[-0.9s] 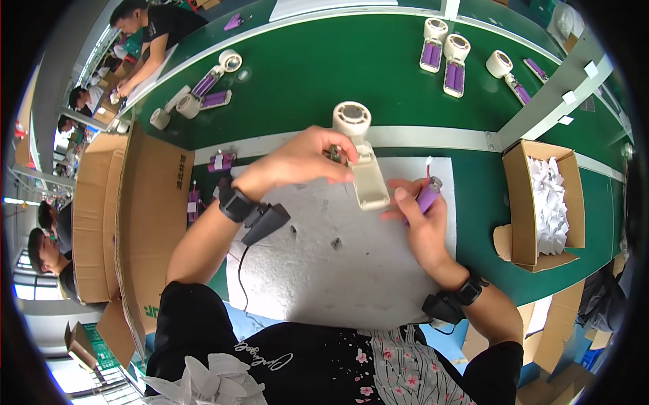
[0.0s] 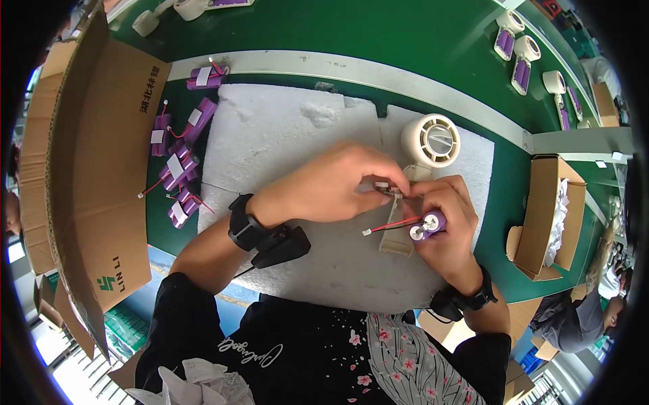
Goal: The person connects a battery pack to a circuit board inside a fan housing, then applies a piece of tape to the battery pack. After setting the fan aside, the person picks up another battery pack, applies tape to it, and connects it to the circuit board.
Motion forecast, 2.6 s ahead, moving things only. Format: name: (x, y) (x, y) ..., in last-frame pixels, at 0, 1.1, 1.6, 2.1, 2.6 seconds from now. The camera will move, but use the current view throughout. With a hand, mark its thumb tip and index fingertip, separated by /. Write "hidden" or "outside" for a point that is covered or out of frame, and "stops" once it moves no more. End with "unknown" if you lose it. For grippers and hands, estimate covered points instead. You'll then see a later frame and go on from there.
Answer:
purple battery pack with red wire: (428, 226) (432, 228) (450, 216) (444, 226) (452, 223)
small circuit board: (386, 187) (391, 208) (389, 201) stops
left hand: (385, 201)/(404, 189) (387, 220)/(403, 213) (394, 222)/(400, 209) (396, 206)/(400, 205) (390, 211)/(402, 201)
right hand: (408, 209)/(424, 206) (405, 224)/(419, 205) (415, 211)/(431, 195) (409, 211)/(428, 208) (415, 207)/(418, 196)

